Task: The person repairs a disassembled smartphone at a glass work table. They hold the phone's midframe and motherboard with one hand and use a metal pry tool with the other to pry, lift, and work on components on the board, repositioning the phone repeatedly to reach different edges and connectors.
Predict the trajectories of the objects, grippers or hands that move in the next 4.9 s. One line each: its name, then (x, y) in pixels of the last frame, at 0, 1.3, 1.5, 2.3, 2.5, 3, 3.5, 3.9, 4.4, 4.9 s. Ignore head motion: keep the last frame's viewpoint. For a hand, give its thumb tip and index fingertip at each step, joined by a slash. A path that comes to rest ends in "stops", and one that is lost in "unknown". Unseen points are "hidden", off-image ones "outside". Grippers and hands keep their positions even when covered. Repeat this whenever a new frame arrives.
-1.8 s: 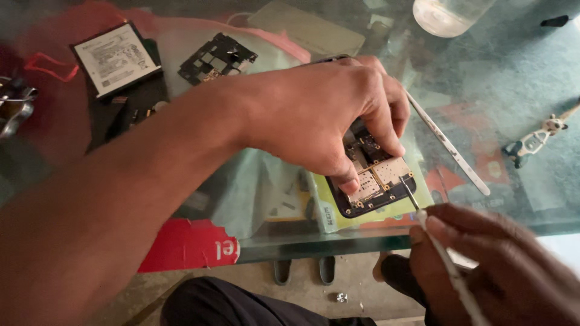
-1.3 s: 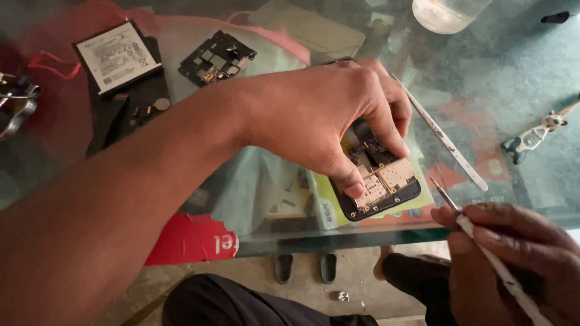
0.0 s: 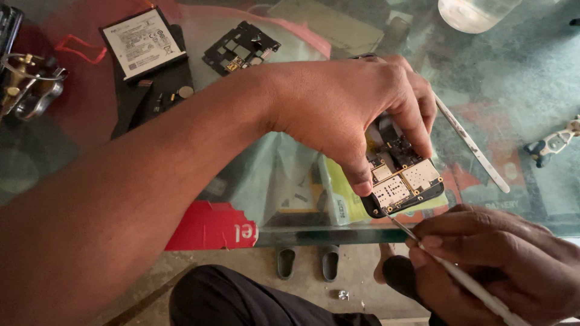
white precision screwdriver: (467, 281) (464, 278) (465, 278) (481, 280) (487, 282) (534, 254) (492, 95) (506, 114) stops
phone motherboard with silver shields: (400, 175) (397, 174) (396, 175) (392, 176) (391, 175) (388, 174) (388, 174) (388, 174) (380, 170) (380, 165)
left hand: (354, 193)/(429, 160) (351, 193)/(423, 159) (353, 193)/(422, 160) (350, 192)/(419, 160) (341, 194)/(422, 154) (408, 77)/(400, 74) (395, 102)/(365, 86) (390, 143)/(357, 123) (355, 177)/(340, 137) (340, 161)/(335, 131)
right hand: (419, 268)/(430, 239) (415, 248)/(437, 240) (413, 242)/(436, 237) (434, 254)/(451, 252) (439, 253)/(459, 250) (472, 231)/(486, 222) (485, 94)/(465, 75) (543, 125)/(518, 116) (462, 173)/(465, 147) (484, 191)/(470, 157)

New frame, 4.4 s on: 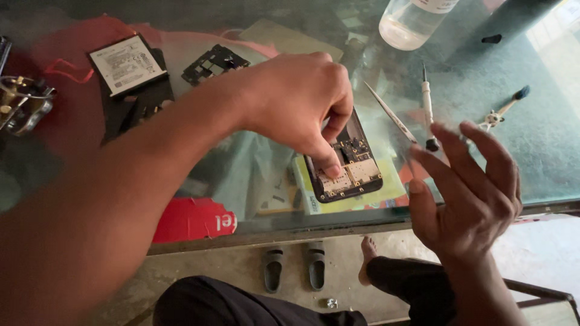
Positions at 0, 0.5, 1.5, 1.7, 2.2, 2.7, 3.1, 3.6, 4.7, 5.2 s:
metal tweezers: (399, 123) (399, 123) (399, 123) (399, 123) (399, 123) (412, 158) hidden hidden hidden (414, 88)
phone motherboard with silver shields: (345, 167) (346, 163) (339, 156) (339, 157) (330, 170) (329, 151) (328, 154) (322, 142) (324, 130) (334, 120)
black phone midframe: (339, 141) (339, 141) (339, 141) (339, 141) (339, 141) (341, 159) (341, 165) (334, 152) (346, 149) (346, 149)
left hand: (326, 176)/(310, 141) (312, 163)/(306, 136) (320, 147)/(317, 126) (322, 151)/(318, 129) (321, 146)/(320, 138) (322, 135)/(343, 117) (325, 171)/(355, 140) (319, 159)/(338, 122) (321, 155)/(351, 109) (334, 151)/(346, 100)
right hand: (415, 166)/(418, 145) (434, 180)/(422, 153) (427, 162)/(421, 151) (429, 165)/(421, 149) (419, 184)/(423, 163) (409, 232)/(428, 219) (467, 224)/(474, 222) (428, 43)/(428, 29) (431, 39)/(412, 40) (403, 117)/(388, 101)

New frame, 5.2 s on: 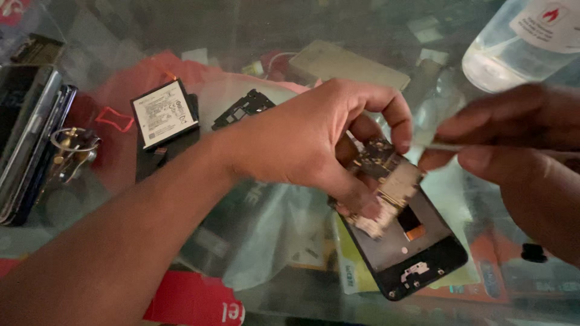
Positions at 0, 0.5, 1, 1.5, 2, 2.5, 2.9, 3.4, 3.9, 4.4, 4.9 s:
metal tweezers: (507, 150) (556, 150) (560, 153) (559, 155) (556, 147) (554, 159) (549, 163) (547, 166) (545, 167) (547, 170) (547, 171)
phone motherboard with silver shields: (381, 187) (413, 165) (406, 171) (404, 171) (398, 167) stops
left hand: (380, 219)/(403, 150) (419, 168)/(426, 133) (424, 176)/(426, 151) (441, 177)/(451, 165) (424, 170)/(439, 157) (427, 168)/(441, 154) (433, 167)/(448, 153) (435, 172)/(443, 162) (432, 172)/(442, 159) (435, 171)/(444, 158) (437, 171)/(446, 159)
right hand: (486, 163)/(467, 140) (488, 149)/(489, 132) (491, 159)/(492, 142) (477, 161)/(482, 150) (459, 145)/(472, 149) (463, 147)/(478, 144) (466, 145)/(478, 142) (460, 146)/(471, 144) (456, 153)/(470, 147) (458, 154)/(471, 150) (462, 156)/(473, 153)

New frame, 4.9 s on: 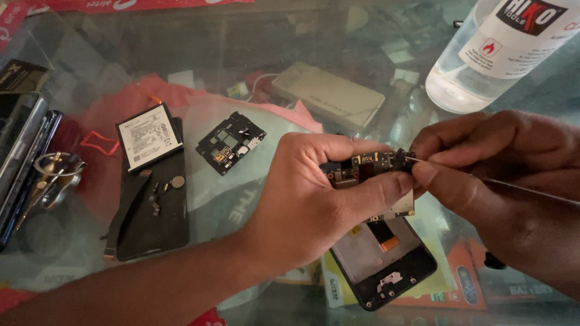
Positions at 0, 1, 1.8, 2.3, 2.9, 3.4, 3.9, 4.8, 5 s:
metal tweezers: (503, 183) (503, 184) (514, 200) (522, 211) (539, 208) (545, 196) (552, 183) (520, 197) (521, 197)
phone motherboard with silver shields: (375, 182) (376, 184) (373, 182) (373, 184) (385, 184) (386, 195) (385, 197) stops
left hand: (409, 185)/(418, 172) (410, 188)/(418, 178) (405, 185)/(411, 175) (399, 200)/(408, 188) (420, 199)/(425, 210) (415, 204)/(417, 205) (410, 210)/(414, 195) (406, 210)/(405, 204) (405, 208)/(408, 200)
right hand: (435, 168)/(445, 165) (438, 170)/(447, 165) (453, 138)/(424, 133) (420, 170)/(418, 162) (436, 167)/(422, 164) (470, 141)/(448, 142) (450, 140)/(420, 156) (421, 188)/(412, 169) (420, 192)/(411, 173)

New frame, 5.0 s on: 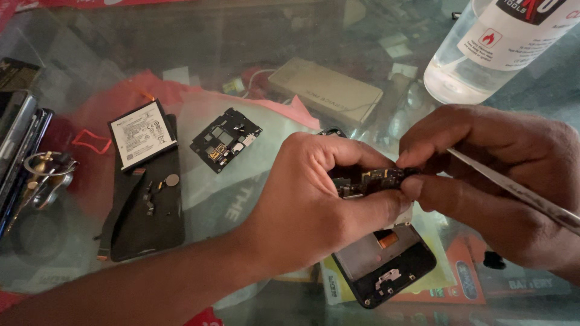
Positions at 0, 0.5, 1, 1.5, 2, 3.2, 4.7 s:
metal tweezers: (520, 191) (519, 190) (520, 160) (514, 157) (513, 149) (507, 168) (497, 146)
phone motherboard with silver shields: (380, 190) (377, 189) (374, 200) (376, 198) (384, 177) (388, 177) (378, 172)
left hand: (404, 204)/(407, 196) (404, 203)/(410, 195) (372, 161)/(401, 187) (367, 158)/(388, 173) (383, 192)/(379, 118) (389, 229)/(394, 136) (359, 121)/(379, 125)
right hand: (419, 188)/(410, 169) (418, 188)/(409, 161) (427, 169)/(414, 152) (416, 153)/(403, 138) (408, 151)/(399, 117) (439, 171)/(432, 151) (439, 155)/(433, 144)

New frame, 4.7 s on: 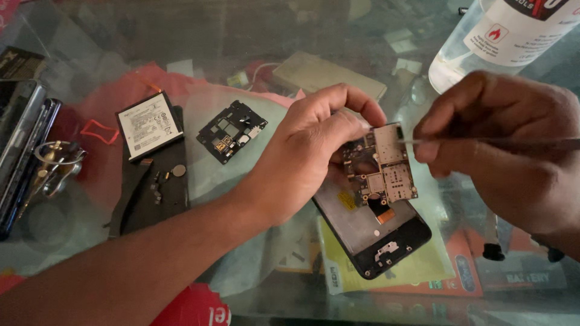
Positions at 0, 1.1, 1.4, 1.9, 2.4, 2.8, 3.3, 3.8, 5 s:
metal tweezers: (498, 142) (491, 155) (486, 156) (485, 160) (486, 157) (485, 157) (485, 162) (482, 159) hidden
phone motherboard with silver shields: (381, 167) (385, 173) (385, 177) (384, 178) (384, 178) (385, 178) (383, 179) (385, 180) (392, 184)
left hand: (362, 115)/(382, 120) (392, 184)/(400, 141) (395, 186)/(407, 141) (389, 186)/(403, 142) (392, 187)/(405, 144) (391, 187)/(407, 143) (395, 186)/(404, 150) (392, 188)/(405, 145) (401, 195)/(412, 146)
right hand: (441, 151)/(435, 140) (428, 153)/(428, 140) (428, 159)/(423, 147) (423, 163)/(419, 153) (427, 162)/(426, 151) (422, 163)/(426, 152) (412, 169)/(415, 157) (411, 163)/(418, 153) (438, 128)/(434, 131)

